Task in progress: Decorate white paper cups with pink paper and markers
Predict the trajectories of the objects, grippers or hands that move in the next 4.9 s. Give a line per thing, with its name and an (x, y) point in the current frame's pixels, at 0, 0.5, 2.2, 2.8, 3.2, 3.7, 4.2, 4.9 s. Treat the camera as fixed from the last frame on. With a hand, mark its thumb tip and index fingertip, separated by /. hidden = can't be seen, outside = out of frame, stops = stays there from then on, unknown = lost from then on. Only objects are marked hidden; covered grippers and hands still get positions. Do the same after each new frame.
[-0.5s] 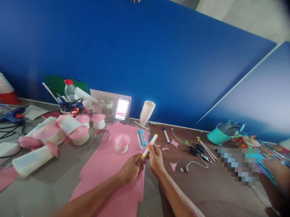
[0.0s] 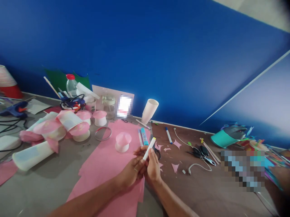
white marker with yellow end: (150, 149) (149, 148) (135, 150) (151, 153) (155, 161) (145, 174) (146, 174) (143, 178)
white paper cup with pink cone top: (123, 142) (123, 142) (125, 143) (130, 139) (130, 142) (129, 148) stops
left hand: (147, 156)/(144, 165) (151, 159)/(147, 167) (121, 151)/(116, 145) (133, 145)/(130, 140) unknown
right hand: (149, 147)/(142, 148) (151, 141)/(147, 149) (133, 157)/(130, 145) (146, 150)/(144, 144) (150, 161)/(147, 151) (139, 171)/(136, 162) (139, 167)/(135, 161) (139, 170)/(133, 164)

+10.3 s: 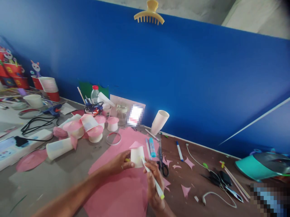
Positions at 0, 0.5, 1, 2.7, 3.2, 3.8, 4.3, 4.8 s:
right hand: (150, 172)/(145, 165) (149, 173)/(144, 166) (149, 171)/(145, 165) (150, 171)/(145, 165) (149, 173)/(144, 170) (149, 176)/(142, 174) (147, 175)/(139, 175) (155, 169)/(148, 165)

